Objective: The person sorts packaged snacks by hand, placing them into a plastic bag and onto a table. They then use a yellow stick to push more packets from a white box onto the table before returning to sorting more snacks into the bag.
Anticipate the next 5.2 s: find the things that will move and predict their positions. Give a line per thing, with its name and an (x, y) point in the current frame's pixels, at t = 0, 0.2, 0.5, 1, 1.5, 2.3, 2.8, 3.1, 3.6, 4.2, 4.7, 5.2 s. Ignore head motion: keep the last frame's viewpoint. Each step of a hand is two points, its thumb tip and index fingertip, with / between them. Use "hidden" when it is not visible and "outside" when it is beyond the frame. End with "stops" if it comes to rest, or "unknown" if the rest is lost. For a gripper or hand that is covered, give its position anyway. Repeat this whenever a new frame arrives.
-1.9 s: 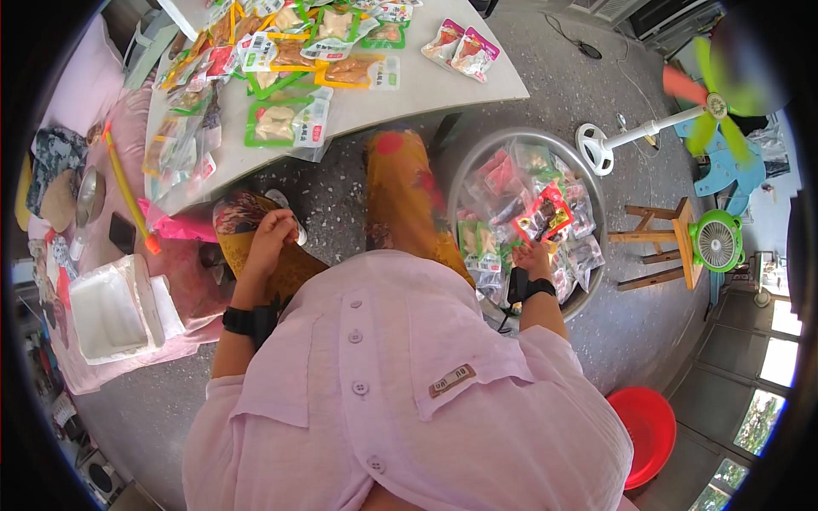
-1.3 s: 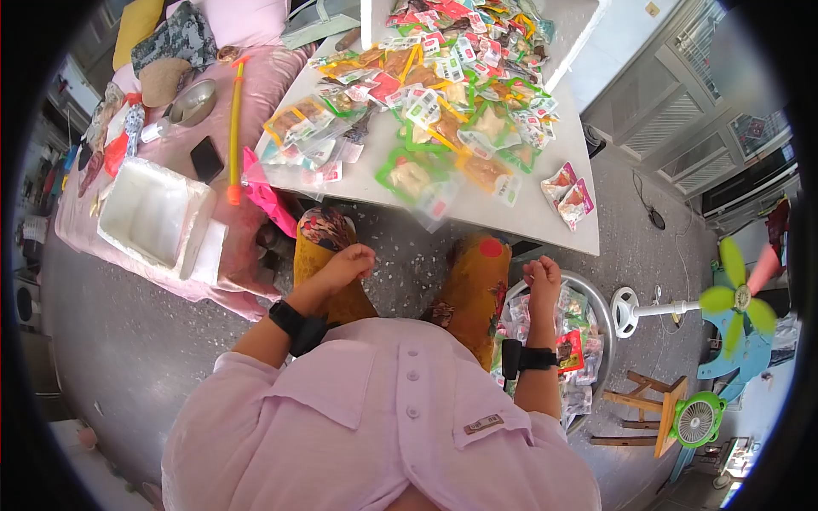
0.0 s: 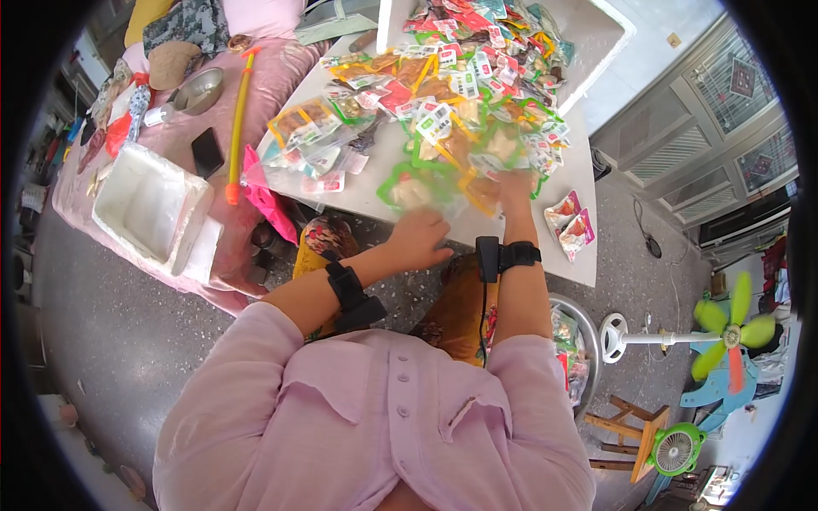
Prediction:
clear zip bag of green snack packets: (419, 192) (418, 194) (418, 193) (416, 198) (422, 207) (418, 202) (426, 211) (425, 211) (427, 208) (442, 199) (432, 210) (392, 291)
green-edged snack packet: (501, 147) (506, 153) (517, 186) (491, 233) (468, 302) (484, 262) (441, 224) (431, 215) (429, 209) (438, 220) (449, 233) (459, 332)
left hand: (447, 252)/(441, 235) (444, 249)/(442, 230) (442, 238)/(439, 231) (446, 234)/(455, 210) (442, 292)/(438, 287) (440, 246)/(437, 241) (452, 258)/(446, 256) (446, 261)/(441, 259) (427, 277)/(445, 260) (429, 211)/(432, 204) (425, 159)/(426, 163) (434, 267)/(436, 265)
right hand: (500, 170)/(505, 171) (519, 179)/(520, 175) (543, 199)/(543, 194) (523, 240)/(516, 234) (502, 318)/(490, 297) (503, 273)/(503, 260) (469, 234)/(465, 222) (466, 248)/(461, 247) (474, 245)/(475, 242) (479, 231)/(482, 219) (509, 203)/(509, 202) (476, 313)/(481, 309)

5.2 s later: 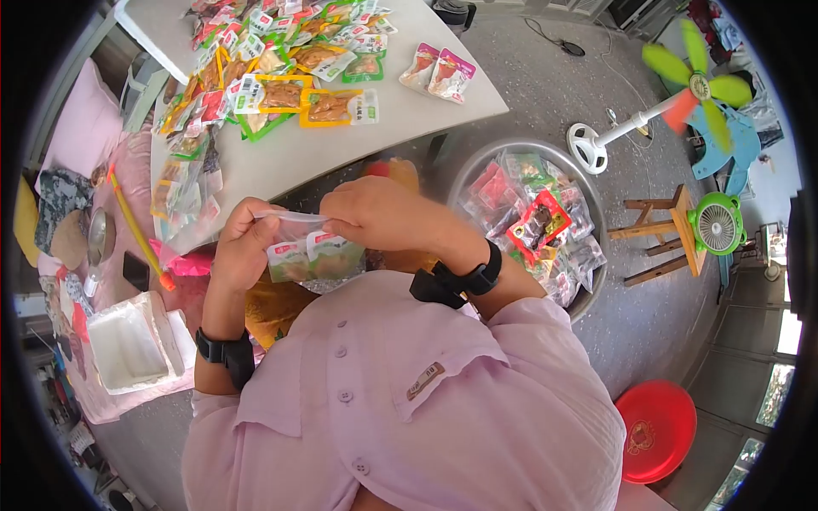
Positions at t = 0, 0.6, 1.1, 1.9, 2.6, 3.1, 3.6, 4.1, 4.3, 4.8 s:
clear zip bag of green snack packets: (313, 252) (534, 195) (525, 173) (525, 173) hidden hidden hidden hidden hidden hidden
left hand: (270, 219)/(273, 215) (288, 228)/(292, 228) (286, 244)/(287, 243) (201, 272)/(207, 269) (154, 349)/(148, 350) (148, 345)/(151, 346) (137, 336)/(135, 339) (187, 202)/(181, 199) (186, 204)/(185, 207) (143, 166)/(147, 167)
right hand: (335, 227)/(341, 219) (562, 206)/(563, 207) (584, 251)/(583, 254) (373, 173)/(371, 166) (365, 183)/(360, 177) (363, 183)/(359, 177) (362, 182)/(359, 176) (358, 180)/(355, 175) (353, 135)/(351, 127) (326, 127)/(326, 95)

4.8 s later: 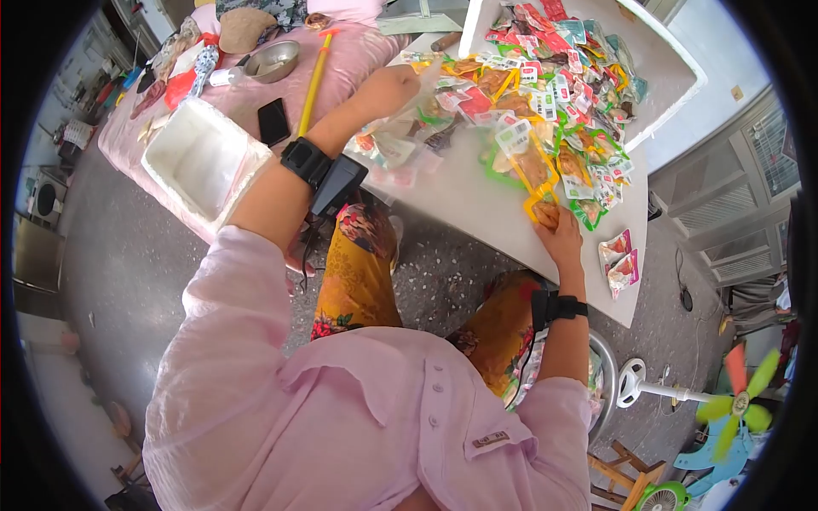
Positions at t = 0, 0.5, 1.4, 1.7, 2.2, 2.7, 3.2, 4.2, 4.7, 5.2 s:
clear zip bag of yellow snack packets: (396, 112) (447, 183) (452, 190) (452, 192) (452, 195) (454, 199) (456, 199) (453, 199) (453, 203) (453, 205)
stack of yellow-edged snack packets: (544, 213) (546, 219) (529, 257) (523, 260) (524, 261) (532, 287) (535, 283) (526, 266) (516, 249) (501, 227)
left hand: (415, 86)/(412, 88) (498, 230)/(491, 228) (494, 233)/(491, 229) (490, 236)/(486, 233) (488, 238)/(484, 234) (507, 269)/(510, 255) (507, 250)/(499, 239) (497, 240)/(492, 236) (501, 247)/(502, 241) (504, 245)/(510, 232)
right hand: (539, 227)/(560, 206) (547, 233)/(569, 215) (539, 264)/(538, 242) (531, 266)/(528, 246) (536, 265)/(536, 244) (542, 286)/(519, 275) (554, 302)/(550, 291) (539, 280)/(540, 266) (530, 262)/(531, 249) (523, 245)/(522, 234)

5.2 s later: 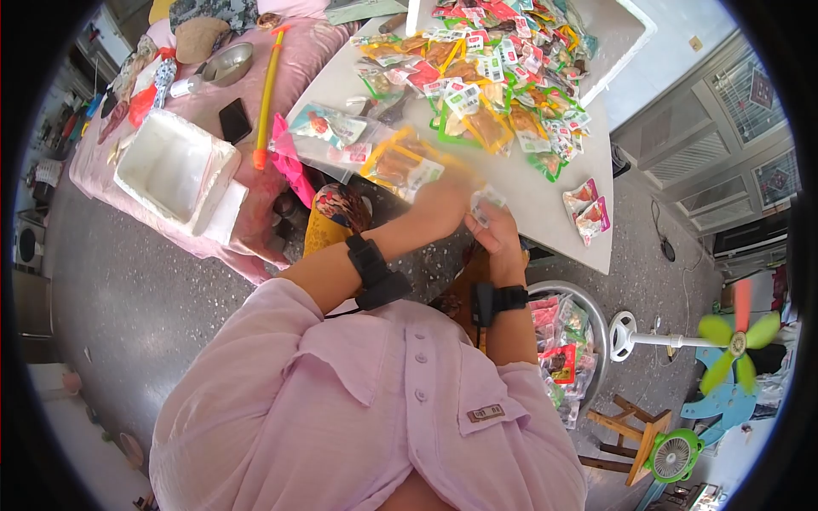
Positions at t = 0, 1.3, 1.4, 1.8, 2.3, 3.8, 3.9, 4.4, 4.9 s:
clear zip bag of yellow snack packets: (406, 167) (397, 164) (397, 167) (404, 165) (411, 170) (437, 159) (443, 175) (473, 185) (499, 183)
stack of yellow-edged snack packets: (460, 187) (405, 161) (405, 164) hidden hidden hidden hidden hidden hidden
left hand: (462, 199)/(466, 187) (445, 212)/(445, 208) (443, 215)/(442, 211) (441, 197)/(440, 162) (426, 223)/(440, 190) (426, 122)/(428, 127) (431, 130)/(437, 138) (438, 162)/(447, 168) (455, 157)/(459, 163)
right hand: (483, 199)/(481, 189) (447, 187)/(440, 178) (447, 185)/(440, 178) (455, 179)/(444, 173) (458, 173)/(447, 165) (514, 164)/(517, 149) (507, 166)/(505, 154) (529, 164)/(525, 161) (544, 182)/(543, 180)

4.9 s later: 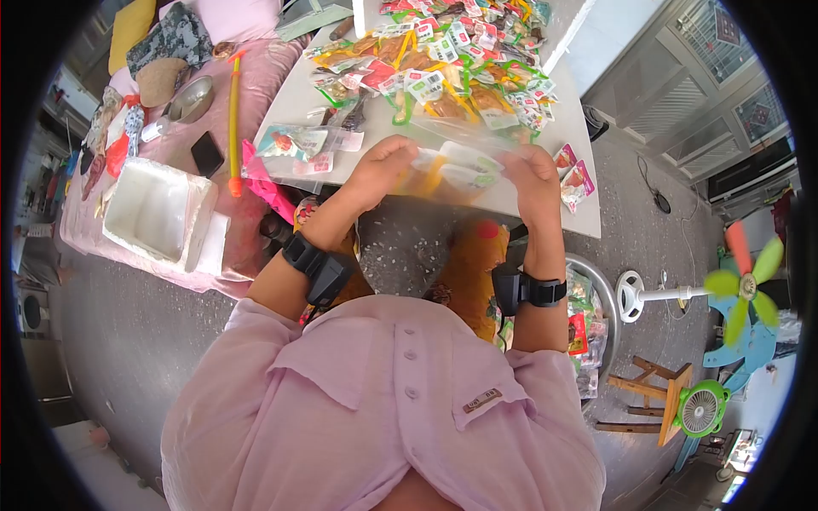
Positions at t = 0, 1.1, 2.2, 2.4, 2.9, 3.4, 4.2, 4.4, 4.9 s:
clear zip bag of yellow snack packets: (455, 167) (574, 301) (562, 287) stops
empty clear zip bag with red strip: hidden hidden hidden hidden (181, 208) (263, 156) (363, 216) (366, 201) (363, 212)
left hand: (412, 149)/(418, 154) (374, 223)/(376, 228) (262, 191)/(264, 190) (183, 202)/(178, 198) (169, 218)/(170, 219) (282, 182)/(288, 185) (390, 210)/(395, 216) (394, 211)/(393, 208) (397, 223)/(397, 221)
right hand: (507, 156)/(506, 155) (593, 307)/(593, 310) (488, 235)/(494, 225) (479, 237)/(483, 227) (477, 234)/(478, 225) (424, 212)/(425, 203) (417, 203)/(413, 206) (421, 201)/(418, 206) (410, 211)/(401, 216)

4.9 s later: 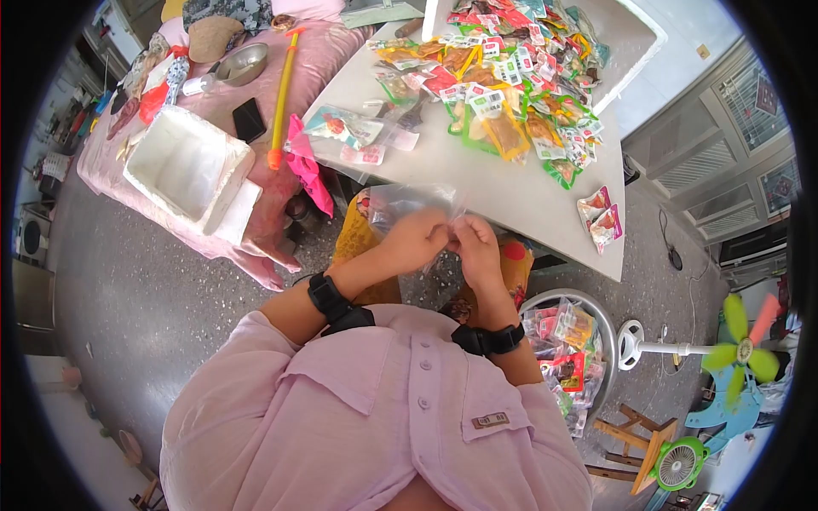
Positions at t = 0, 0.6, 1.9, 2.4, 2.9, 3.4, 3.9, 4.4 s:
empty clear zip bag with red strip: (413, 212) (405, 205) (309, 125) (311, 125) (310, 128) (311, 125) (327, 108) (407, 153)
clear pack of dark snacks with red-white label: (358, 153) (358, 153) (358, 153) (358, 153) (352, 154) (392, 154) (473, 204) (480, 213)
left hand: (444, 230)/(444, 228) (437, 223)/(438, 209) (332, 127)/(330, 127) (331, 126)/(329, 125) (332, 125)/(331, 125) (332, 125)/(330, 125) (351, 106)/(351, 101) (425, 180)/(432, 167)
right hand: (460, 220)/(450, 224) (454, 216)/(449, 221) (397, 135)/(403, 128) (385, 147)/(390, 139) (367, 152)/(372, 135) (410, 145)/(409, 134) (500, 183)/(507, 170) (510, 194)/(510, 181)

